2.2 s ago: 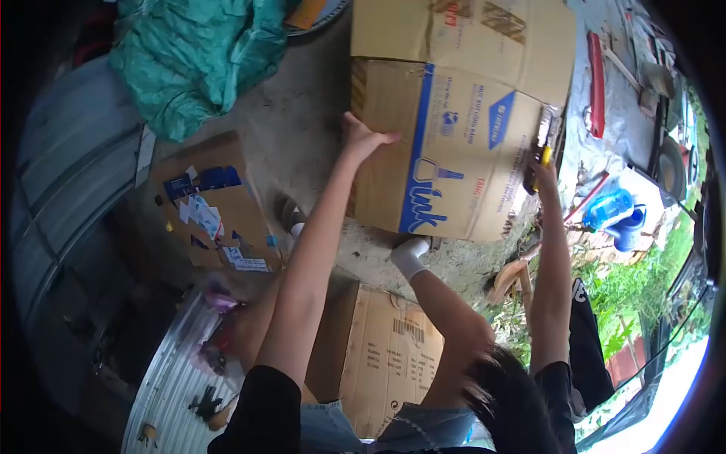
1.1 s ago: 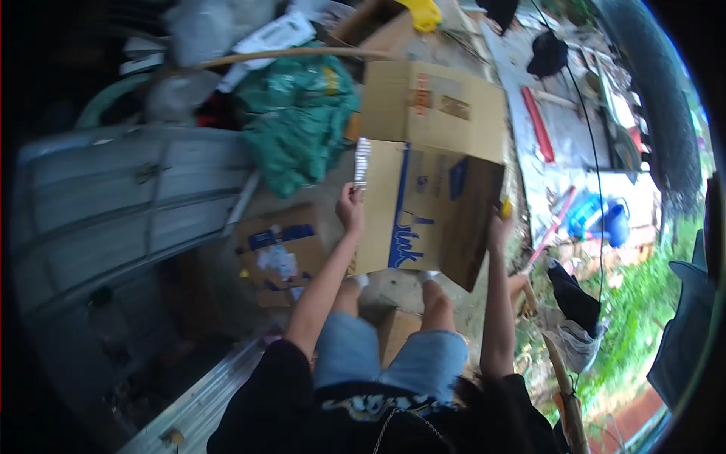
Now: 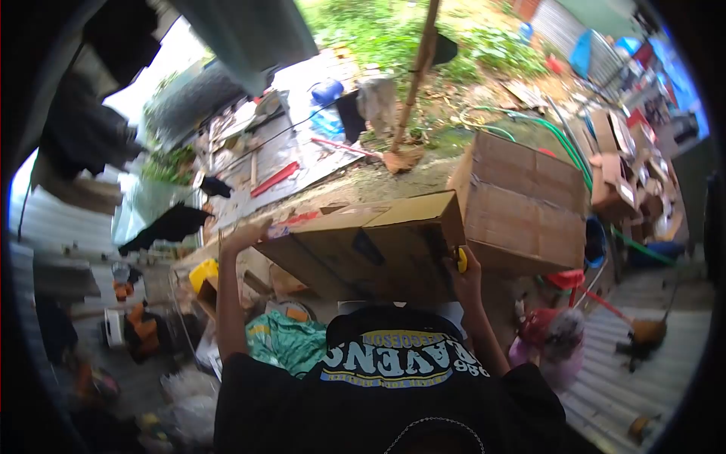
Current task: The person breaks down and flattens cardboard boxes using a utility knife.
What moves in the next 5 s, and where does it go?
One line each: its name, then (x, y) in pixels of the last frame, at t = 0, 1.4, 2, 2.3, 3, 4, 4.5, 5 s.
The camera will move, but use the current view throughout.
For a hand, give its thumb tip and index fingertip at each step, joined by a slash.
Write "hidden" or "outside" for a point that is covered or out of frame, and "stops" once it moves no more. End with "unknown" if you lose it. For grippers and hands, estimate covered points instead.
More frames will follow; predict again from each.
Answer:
yellow utility knife: (462, 260) (516, 174) (515, 194) (534, 228) (540, 226) (587, 269) (540, 197) (537, 200)
cardboard box with blue ink logo: (369, 244) (495, 186) (496, 190) (499, 189) (514, 175) (510, 201) stops
left hand: (271, 220)/(268, 224) (493, 205)/(494, 170) (488, 206)/(485, 170) (488, 204)/(487, 169) (500, 215)/(503, 203) (400, 225)/(396, 226) (512, 205)/(522, 185) (511, 212)/(520, 187)
right hand: (445, 257)/(450, 253) (517, 178)/(520, 179) (519, 198)/(519, 199) (536, 234)/(538, 234) (532, 218)/(537, 229) (582, 268)/(584, 273) (539, 200)/(543, 203) (536, 205)/(539, 206)

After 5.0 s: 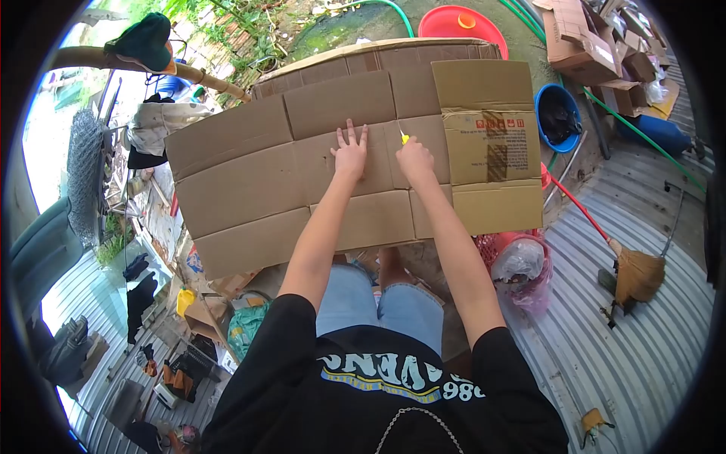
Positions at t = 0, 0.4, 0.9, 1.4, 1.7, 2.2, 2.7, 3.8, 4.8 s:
yellow utility knife: (404, 137) (417, 217) (419, 246) (393, 244) (406, 186) (411, 188) (407, 187) (400, 293) (252, 295)
cardboard box with blue ink logo: (357, 165) (359, 161) (349, 162) (310, 191) (297, 197) (294, 213) (295, 218) (207, 342) (213, 340)
left hand: (360, 177)/(365, 126) (359, 153)/(365, 124) (317, 114)/(306, 73) (314, 192)/(319, 185) (316, 202)/(314, 193) (245, 159)/(238, 166) (273, 197)/(260, 177) (233, 408)/(235, 414) (237, 365)/(219, 356)
right hand: (402, 150)/(412, 147) (414, 228)/(423, 225) (402, 250)/(416, 248) (406, 231)/(400, 231) (388, 178)/(403, 181) (396, 185)/(415, 188) (391, 185)/(412, 187) (373, 279)/(366, 287) (241, 296)/(242, 288)

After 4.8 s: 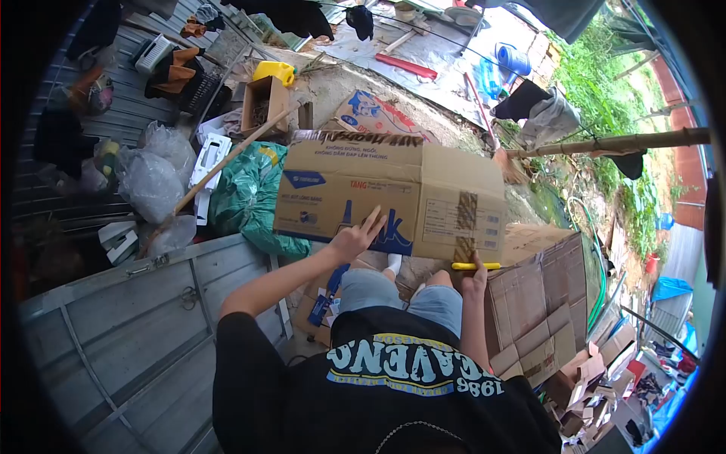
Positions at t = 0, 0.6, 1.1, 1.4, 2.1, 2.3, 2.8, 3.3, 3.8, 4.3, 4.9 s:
yellow utility knife: (479, 266) (442, 186) (414, 208) (409, 164) (409, 163) (412, 156) (410, 172) (406, 192) (412, 210) (382, 129) (390, 118)
cardboard box with blue ink logo: (388, 199) (395, 123) (382, 146) (384, 143) (378, 136) (369, 128) (369, 128) (369, 128) (369, 128) (370, 133) (370, 145)
left hand: (361, 238)/(381, 217) (363, 136)/(381, 122) (370, 154)/(373, 131) (374, 156)/(376, 130) (370, 148)/(375, 128) (356, 153)/(356, 154) (253, 204)/(250, 208) (277, 212)/(277, 216) (291, 179)/(290, 184) (344, 165)/(344, 182) (355, 159)/(353, 174)
right hand: (474, 253)/(474, 247) (437, 175)/(438, 174) (409, 202)/(415, 209) (404, 172)/(413, 166) (405, 171)/(414, 165) (405, 166)/(416, 160) (414, 184)/(425, 186) (396, 191)/(406, 193) (403, 209)/(406, 212) (384, 137)/(389, 121) (389, 133)/(400, 112)

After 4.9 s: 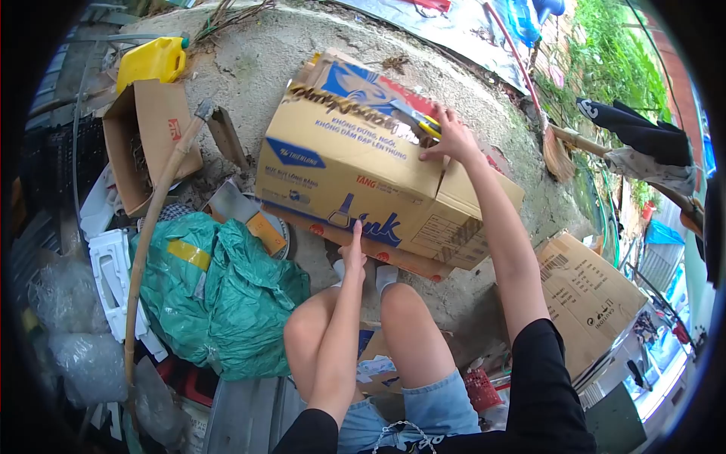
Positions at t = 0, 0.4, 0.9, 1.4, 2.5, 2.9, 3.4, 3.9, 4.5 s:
yellow utility knife: (422, 120) (422, 117) (420, 114) (422, 113) (467, 195) (536, 388) (533, 424) (551, 415) (595, 416)
cardboard box with blue ink logo: (380, 182) (381, 179) (369, 171) (368, 166) (394, 186) stops
cut cardboard sheet with flaps: (587, 379) (587, 379) (587, 379) (587, 379) (587, 379) (587, 379) (587, 379) (580, 382) (605, 392)
left hand: (359, 225)/(356, 240) (358, 221)/(360, 224) (367, 205)/(355, 222) (364, 210)/(346, 228) (292, 353)/(288, 348) (252, 388)/(247, 372) (525, 395)/(521, 387) (568, 407)/(564, 400) (589, 427)/(596, 415)
right hand: (425, 160)/(442, 104) (427, 155)/(442, 102) (423, 147)/(440, 98) (424, 146)/(440, 98) (459, 229)/(479, 222) (528, 396)/(534, 386) (542, 418)/(537, 418) (556, 410)/(552, 413) (591, 421)/(594, 416)

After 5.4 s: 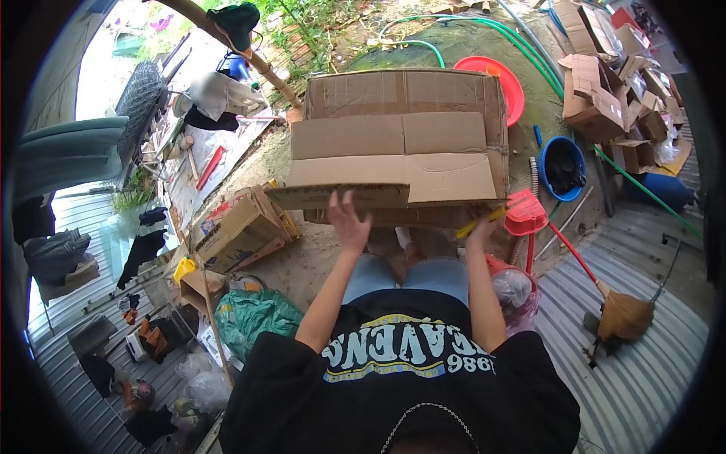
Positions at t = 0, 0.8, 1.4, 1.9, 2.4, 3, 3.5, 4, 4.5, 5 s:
yellow utility knife: (479, 222) (425, 146) (452, 177) (405, 168) (407, 166) (438, 167) (319, 160) (315, 163) (366, 200) (446, 267)
cut cardboard sheet with flaps: (388, 165) (378, 112) (377, 161) (375, 159) (374, 160) (365, 165) (370, 178) (372, 180) (380, 180) (391, 188)
left hand: (359, 209)/(338, 192) (361, 165)/(366, 154) (378, 166)/(366, 151) (370, 163)/(363, 152) (370, 161)/(363, 150) (362, 218)/(367, 214) (292, 166)/(289, 166) (296, 158)/(297, 167) stops
right hand: (484, 204)/(486, 202) (433, 156)/(431, 136) (445, 179)/(450, 182) (402, 162)/(404, 169) (405, 157)/(405, 166) (445, 155)/(439, 159) (319, 164)/(325, 160) (319, 168)/(322, 163) (371, 207)/(373, 201) (455, 277)/(453, 268)

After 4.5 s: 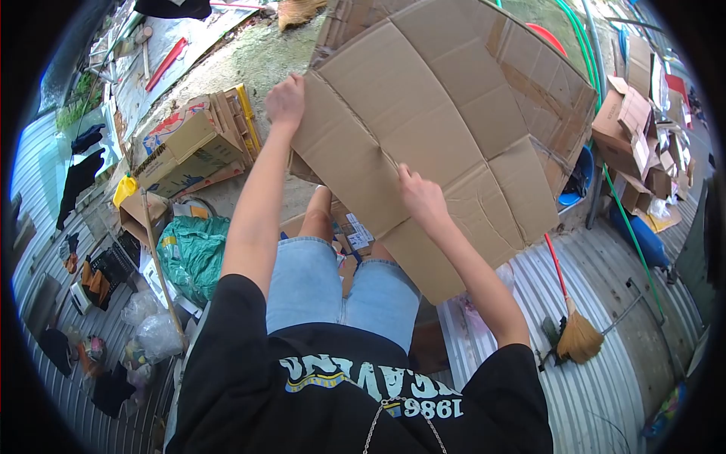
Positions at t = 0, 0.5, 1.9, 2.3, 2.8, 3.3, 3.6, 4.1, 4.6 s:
yellow utility knife: (398, 168) (464, 269) (536, 223) (500, 185) (509, 168) (616, 257) (638, 144) (529, 152) (523, 89)
cut cardboard sheet with flaps: (422, 142) (425, 150) (471, 101) (460, 88) (462, 84) (561, 229) (541, 138) (454, 124) (437, 129)
left hand: (297, 74)/(293, 88) (293, 73)/(287, 87) (283, 33)/(288, 49) (376, 120)/(413, 73) (377, 116)/(415, 67) (416, 177)/(428, 142) outside (411, 99)/(424, 78) (400, 82)/(424, 34)
right hand: (404, 180)/(408, 172) (471, 283)/(472, 273) (537, 206)/(539, 202) (500, 180)/(503, 154) (509, 165)/(509, 142) (608, 269)/(614, 252) (633, 149)/(637, 132) (527, 148)/(530, 143) (519, 116)/(529, 88)

